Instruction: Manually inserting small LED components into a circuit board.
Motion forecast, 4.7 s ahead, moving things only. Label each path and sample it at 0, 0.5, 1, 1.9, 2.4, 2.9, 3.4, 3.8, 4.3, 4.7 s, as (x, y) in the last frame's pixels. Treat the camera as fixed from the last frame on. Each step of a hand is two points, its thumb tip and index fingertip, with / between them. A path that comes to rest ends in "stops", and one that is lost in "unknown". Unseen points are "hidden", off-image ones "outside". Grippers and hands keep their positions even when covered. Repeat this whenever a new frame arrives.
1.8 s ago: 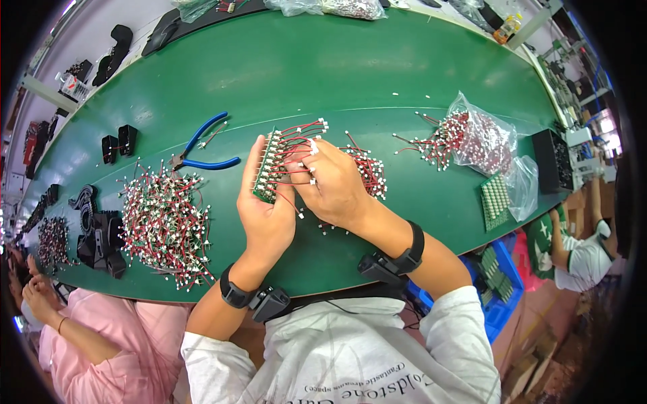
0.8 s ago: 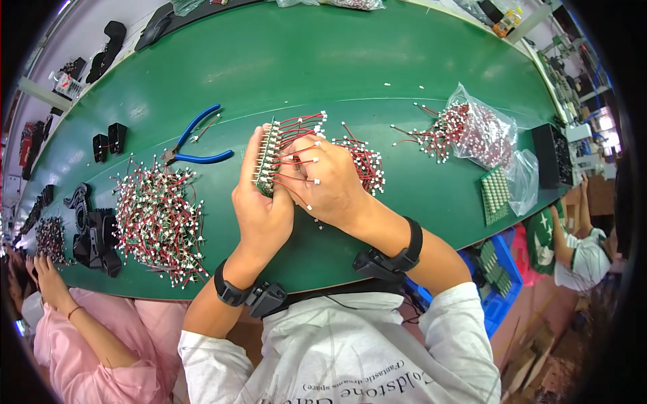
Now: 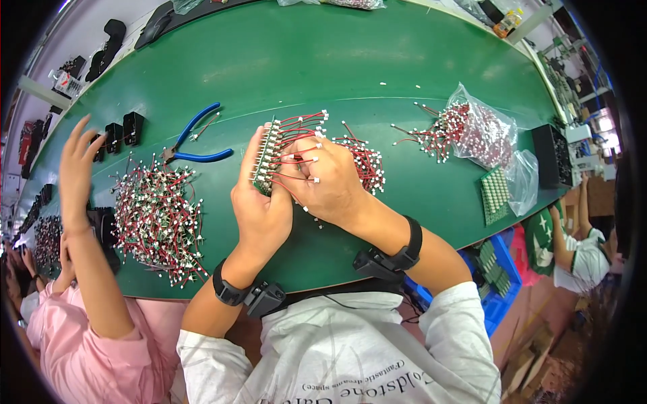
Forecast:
green circuit board with red wires: (267, 157) (265, 157) (267, 158) (243, 151) (246, 149) (256, 153) (263, 158) stops
red wire with white connectors: hidden hidden hidden hidden (286, 145) (282, 164) (289, 156) (293, 153) stops
left hand: (279, 172)/(262, 126) (274, 173)/(261, 125) (277, 171)/(264, 126) (254, 152)/(231, 124) (258, 153)/(233, 125) (271, 162)/(245, 126) (279, 171)/(253, 127) (278, 170)/(253, 127) (277, 177)/(254, 130) (276, 176)/(257, 128)
right hand: (278, 169)/(288, 155) (280, 166)/(286, 156) (281, 166)/(290, 156) (297, 158)/(282, 142) (295, 161)/(279, 140) (287, 165)/(282, 158) (278, 166)/(281, 159) (285, 165)/(285, 158) (285, 177)/(283, 165) (288, 169)/(285, 159)

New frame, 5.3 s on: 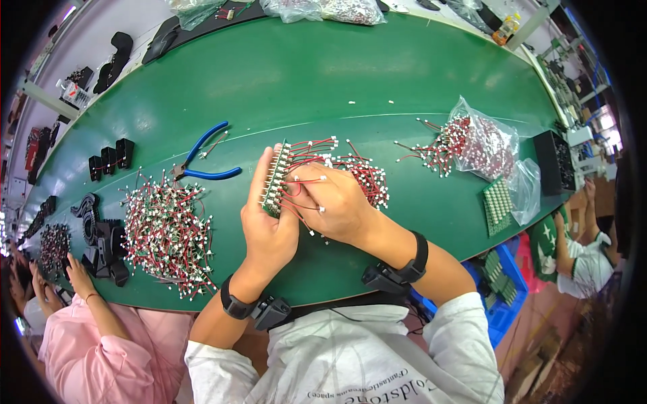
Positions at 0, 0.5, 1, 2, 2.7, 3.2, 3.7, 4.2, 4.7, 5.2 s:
green circuit board with red wires: (276, 179) (268, 172) (261, 170) (273, 177) (276, 178) (275, 180) (276, 181) (274, 180) (281, 177) (249, 165)
red wire with white connectors: hidden hidden (288, 175) (300, 174) (304, 181) (301, 188) (303, 191) (299, 190) (305, 183) hidden
left hand: (288, 188)/(266, 147) (278, 182)/(262, 145) (273, 174)/(249, 146) (291, 186)/(263, 146) (292, 193)/(269, 144) (293, 196)/(266, 149) (291, 195)/(267, 151) (285, 194)/(269, 149) (287, 192)/(275, 147) (263, 166)/(242, 139)
right hand: (291, 188)/(292, 179) (293, 173)/(295, 167) (298, 175)/(288, 176) (294, 190)/(292, 183) (291, 202)/(289, 184) (288, 203)/(289, 185) (288, 204)/(300, 195) (288, 201)/(293, 190) (290, 189)/(293, 184) (371, 151)/(369, 142)

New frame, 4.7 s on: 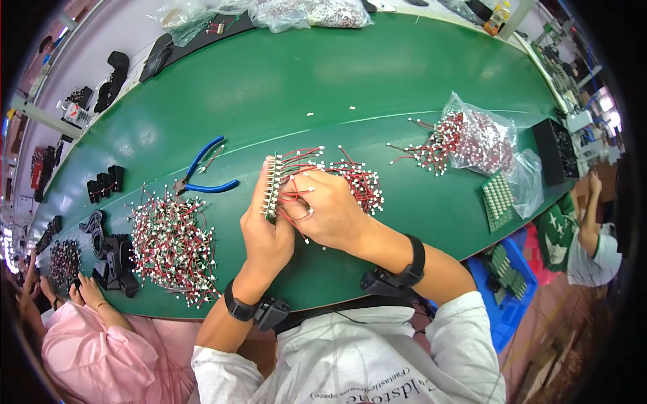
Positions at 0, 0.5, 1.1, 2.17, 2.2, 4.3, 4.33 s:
green circuit board with red wires: (274, 188) (244, 178) (252, 176) (260, 181) (261, 181) (282, 188) (281, 188)
red wire with white connectors: hidden hidden hidden (350, 163) (349, 164) (298, 200) (299, 199)
left hand: (281, 202)/(266, 160) (256, 178)/(236, 153) (264, 180)/(243, 155) (272, 184)/(252, 158) (274, 185)/(255, 159) (302, 200)/(278, 160) (302, 200)/(278, 160)
right hand: (283, 199)/(285, 194) (360, 156)/(358, 147) (373, 178)/(379, 174) (357, 157)/(352, 158) (355, 159)/(350, 160) (295, 210)/(296, 198) (295, 210)/(296, 199)

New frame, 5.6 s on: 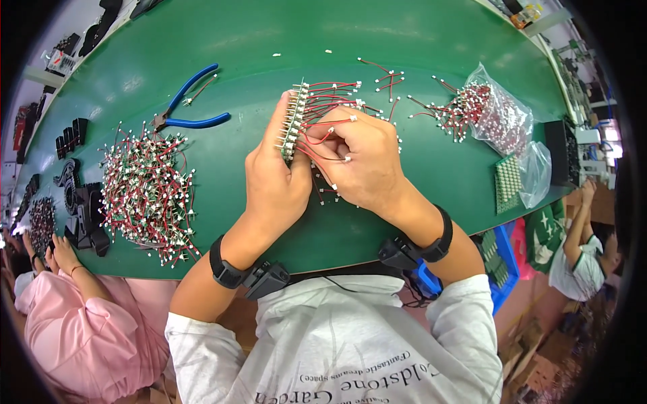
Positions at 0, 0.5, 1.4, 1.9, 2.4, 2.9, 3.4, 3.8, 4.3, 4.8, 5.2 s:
green circuit board with red wires: (294, 122) (253, 111) (269, 118) (280, 119) (282, 121) (281, 121) (263, 108) (260, 110) (264, 112) (276, 115) (279, 116)
red wire with white connectors: hidden hidden (325, 123) (306, 142) (307, 148) (304, 147) hidden hidden hidden hidden hidden
red wire with white connectors: hidden hidden hidden hidden hidden hidden hidden hidden (335, 107) (307, 151) (304, 149)
left hand: (300, 147)/(286, 91) (281, 126)/(261, 87) (284, 128)/(275, 102) (305, 135)/(270, 90) (306, 137)/(273, 91) (295, 140)/(279, 92) (274, 116)/(255, 83) (271, 118)/(252, 84) (280, 122)/(272, 99) (292, 127)/(277, 93) (310, 135)/(268, 87)
right hand: (304, 141)/(313, 132) (368, 58)/(372, 50) (335, 117)/(329, 116) (298, 149)/(298, 136) (299, 150)/(299, 139) (290, 148)/(297, 139) (407, 79)/(405, 62) (382, 81)/(386, 78) (348, 107)/(340, 102) (318, 151)/(315, 144) (298, 152)/(301, 144)

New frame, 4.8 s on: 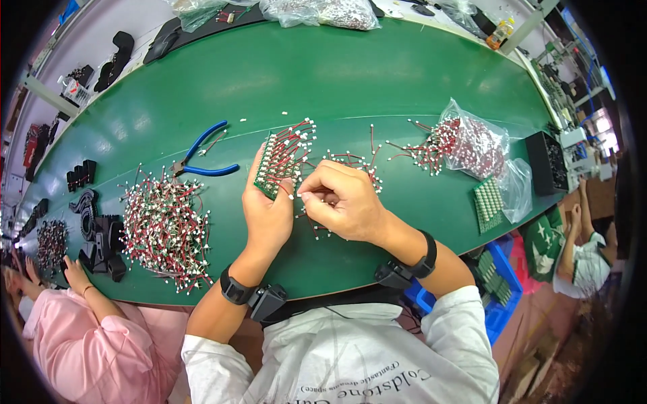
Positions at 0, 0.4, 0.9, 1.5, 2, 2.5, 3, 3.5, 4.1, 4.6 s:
green circuit board with red wires: (276, 167) (279, 168) (283, 167) (285, 167) (269, 169) (283, 175) (288, 177) (289, 177) (290, 177) (266, 172)
left hand: (289, 176)/(276, 148) (303, 182)/(269, 143) (303, 184)/(275, 143) (298, 184)/(274, 143) (278, 175)/(272, 156) (292, 188)/(287, 160) (302, 192)/(289, 156) (304, 194)/(292, 155) (301, 195)/(293, 156) (280, 181)/(261, 146)
right hand: (309, 195)/(307, 189) (294, 196)/(296, 190) (295, 194)/(296, 184) (294, 196)/(295, 189) (324, 169)/(319, 162) (324, 164)/(321, 161) (322, 168)/(324, 156) (321, 172)/(321, 158) (323, 174)/(322, 163) (389, 137)/(385, 124)

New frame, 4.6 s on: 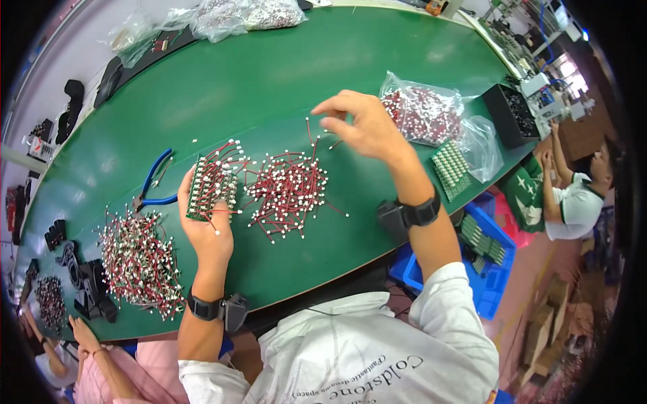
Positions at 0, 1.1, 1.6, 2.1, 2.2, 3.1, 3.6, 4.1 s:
green circuit board with red wires: (210, 189) (219, 187) (226, 189) (235, 192) (235, 192) (220, 189) (222, 190) (235, 192)
red wire with white connectors: hidden (264, 161) (261, 179) (265, 175) (263, 175) hidden hidden hidden
left hand: (225, 195)/(201, 165) (232, 193)/(208, 164) (238, 198)/(214, 166) (251, 203)/(226, 166) (251, 203)/(226, 166) (235, 197)/(210, 164) (235, 194)/(209, 166) (251, 200)/(227, 167)
right hand: (323, 125)/(317, 114) (271, 162)/(269, 159) (266, 185)/(271, 186) (260, 181)/(263, 173) (260, 184)/(262, 174) (262, 177)/(263, 168) (263, 187)/(255, 184) (261, 184)/(262, 178)

